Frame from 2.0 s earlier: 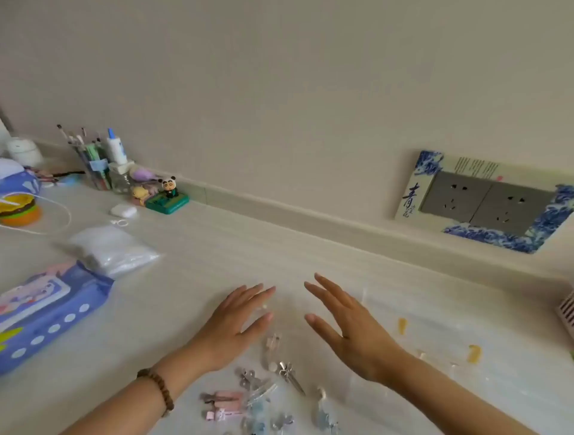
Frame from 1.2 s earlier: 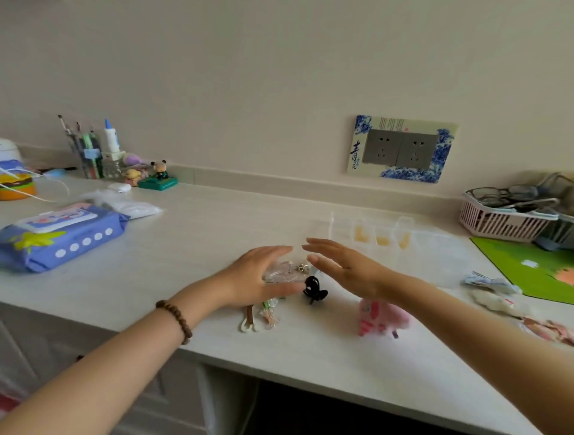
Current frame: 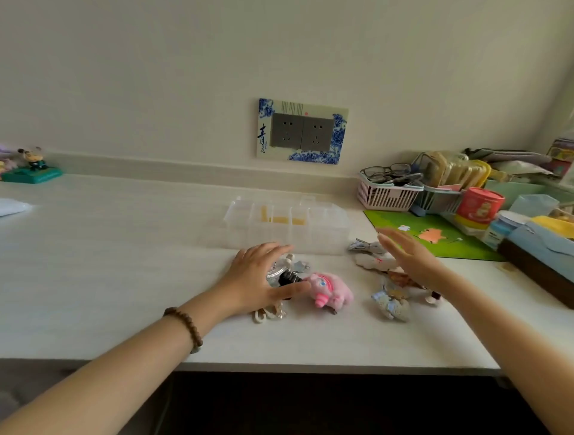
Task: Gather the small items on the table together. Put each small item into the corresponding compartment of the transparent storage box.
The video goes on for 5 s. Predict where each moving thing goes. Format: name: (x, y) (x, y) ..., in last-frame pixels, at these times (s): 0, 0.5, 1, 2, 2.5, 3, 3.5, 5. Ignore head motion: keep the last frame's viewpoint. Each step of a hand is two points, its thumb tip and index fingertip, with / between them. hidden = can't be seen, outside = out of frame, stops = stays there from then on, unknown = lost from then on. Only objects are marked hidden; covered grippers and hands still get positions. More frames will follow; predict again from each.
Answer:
pink plush pony clip: (328, 291) (331, 290) (334, 292) (283, 274) (271, 276) stops
black claw clip: (289, 280) (296, 282) (300, 287) (266, 288) (257, 288) (249, 289) stops
blue-grey fabric bow clip: (366, 247) (351, 258) (347, 264) (307, 257) (305, 260) (326, 242) (337, 212) hidden
white fluffy character clip: (373, 263) (357, 282) (306, 272) (306, 272) (306, 272) (306, 272) (306, 272) (312, 244)
beige fluffy metal clip: (433, 297) (436, 325) (425, 328) (360, 314) (333, 307) stops
pink floral bow clip: (403, 280) (383, 293) (378, 300) (333, 290) (314, 286) stops
knitted bow with star: (391, 303) (385, 319) (385, 333) (311, 314) (301, 319) stops
gold and white loop clip: (260, 315) (271, 321) (254, 320) stops
iridescent bow clip: (279, 312) (288, 318) (274, 325) stops
left hand: (306, 285)/(294, 243) (318, 292)/(307, 256) (290, 293)/(279, 249) (301, 328)/(292, 245) (286, 276)/(282, 241) (301, 209)/(305, 213) (291, 212)/(294, 215) (309, 253)/(306, 251)
right hand: (377, 238)/(372, 231) (364, 263)/(351, 256) (395, 297)/(383, 264) (296, 277)/(300, 258) (322, 247)/(323, 257) (328, 246)/(341, 243) (335, 207)/(342, 212) (311, 246)/(316, 240)

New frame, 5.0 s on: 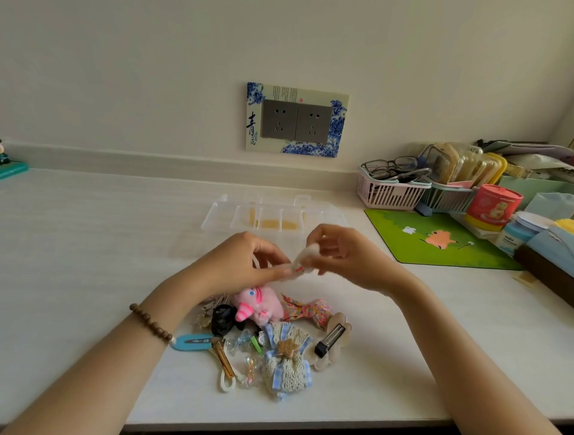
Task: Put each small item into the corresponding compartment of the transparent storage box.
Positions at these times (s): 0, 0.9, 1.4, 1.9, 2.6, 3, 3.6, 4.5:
beige fluffy metal clip: (331, 340) (331, 340) (328, 342) (330, 294) (314, 219) hidden hidden hidden
pink floral bow clip: (306, 310) (306, 310) (306, 310) (306, 310) (306, 310) (306, 310) (310, 308) (315, 226)
left hand: (299, 272)/(296, 268) (270, 229)/(278, 225) (294, 254)/(301, 244) (284, 243)/(291, 237) (275, 236)/(285, 228) stops
right hand: (303, 261)/(308, 254) (305, 207)/(306, 235) (340, 332)/(327, 313) (344, 290)/(343, 305) (311, 203)/(314, 200) (305, 216)/(307, 237) (304, 300)/(303, 294) (309, 212)/(318, 213)

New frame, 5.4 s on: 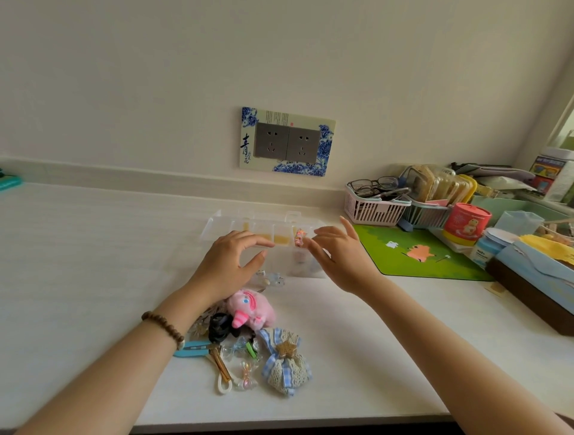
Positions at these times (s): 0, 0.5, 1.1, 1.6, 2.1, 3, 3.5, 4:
pink plush pony clip: (250, 309) (250, 309) (250, 309) (250, 309) (250, 309) (256, 303) (220, 213) (214, 227)
knitted bow with star: (285, 360) (282, 361) (304, 308) (331, 228) (323, 240) stops
left hand: (266, 251)/(275, 244) (267, 250)/(276, 243) (273, 256)/(276, 245) (273, 254)/(277, 243) (274, 253)/(278, 244) (269, 323)/(268, 280) (231, 233)/(222, 201) (225, 246)/(215, 213)
right hand: (307, 235)/(301, 244) (281, 340)/(279, 320) (298, 318)/(306, 290) (323, 229)/(329, 214) (327, 225)/(319, 240) (263, 298)/(264, 286) (225, 213)/(234, 197) (218, 212)/(224, 207)

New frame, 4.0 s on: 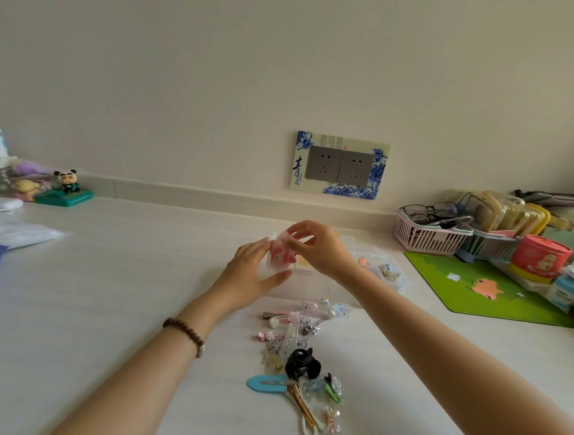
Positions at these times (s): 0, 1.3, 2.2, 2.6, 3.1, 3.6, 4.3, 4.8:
pink plush pony clip: (282, 252) (289, 263) stops
small pale blue pearl clip: (337, 310) (346, 282) hidden hidden hidden hidden hidden hidden
small pale pink translucent clip: (311, 309) (311, 309) (311, 309) (317, 306) (345, 257) hidden hidden hidden
small clear hair clip: hidden hidden hidden hidden hidden (307, 300) (306, 294) (350, 259)
left hand: (291, 272)/(277, 237) (314, 286)/(315, 265) (310, 282)/(315, 264) (312, 287)/(315, 265) (313, 290)/(315, 264) (305, 306)/(301, 300) (303, 298)/(302, 292) (294, 299)/(291, 294)
right hand: (284, 237)/(288, 231) (352, 284)/(351, 276) (332, 300)/(330, 300) (327, 305)/(327, 307) (349, 253)/(350, 254) (314, 298)/(310, 297) (315, 293)/(314, 291) (350, 248)/(348, 249)

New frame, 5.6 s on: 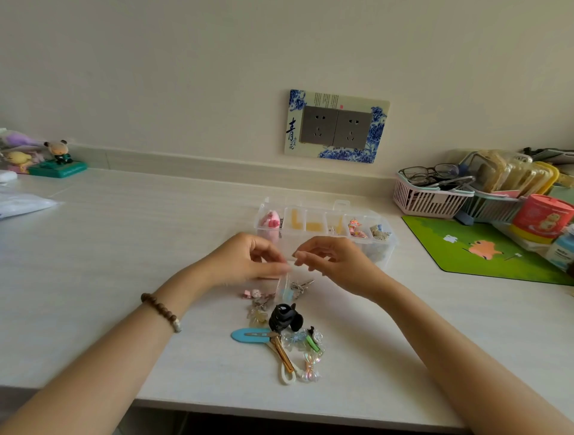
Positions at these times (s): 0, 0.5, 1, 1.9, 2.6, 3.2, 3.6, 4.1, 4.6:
salmon pink alligator clip: (269, 275) (269, 275) (269, 275) (269, 275) (269, 275) (269, 275) (269, 275) (269, 275) (319, 212)
silver ornament hair clip: (300, 288) (300, 288) (300, 288) (300, 288) (308, 282) (313, 223) hidden hidden hidden
long clear hair clip: (283, 284) (288, 245) (346, 212) hidden hidden hidden hidden hidden hidden
left hand: (293, 270)/(289, 267) (279, 226)/(281, 236) (283, 231)/(281, 212) (281, 237)/(286, 220) (280, 237)/(286, 223) (280, 237)/(288, 225) (278, 227)/(275, 241) (270, 278)/(268, 275) (289, 260)/(290, 251)
right hand: (297, 255)/(293, 256) (291, 257)/(288, 240) (350, 202)/(350, 195) (300, 264)/(294, 261) (305, 292)/(301, 282) (310, 214)/(316, 216) (308, 211)/(299, 227) (297, 246)/(290, 261) (330, 202)/(333, 197)

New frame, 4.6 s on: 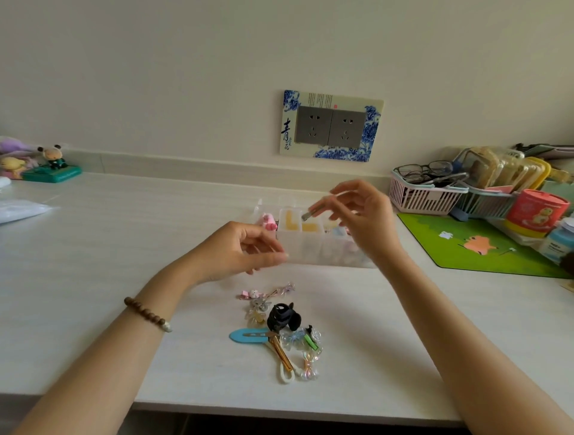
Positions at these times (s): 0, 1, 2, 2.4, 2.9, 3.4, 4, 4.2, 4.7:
black claw clip: (283, 318) (280, 233) (287, 222) (290, 218) (285, 246) stops
silver ornament hair clip: (260, 304) (260, 304) (260, 304) (260, 304) (260, 304) (260, 304) (260, 304) (260, 304) (272, 293)
small translucent lilac clip: (286, 289) (286, 289) (286, 289) (286, 289) (286, 289) (290, 288) (291, 212) hidden hidden
left hand: (286, 260)/(286, 250) (277, 231)/(280, 225) (272, 230)/(274, 217) (272, 235)/(277, 225) (273, 237)/(276, 223) (273, 263)/(261, 208) (274, 262)/(262, 207) (273, 260)/(263, 208) (273, 256)/(262, 208)
right hand: (326, 201)/(329, 196) (292, 231)/(285, 223) (287, 209)/(286, 208) (282, 224)/(288, 215) (286, 257)/(283, 254) (288, 288)/(290, 284) (289, 209)/(286, 200) (277, 236)/(273, 231) (270, 301)/(274, 291)

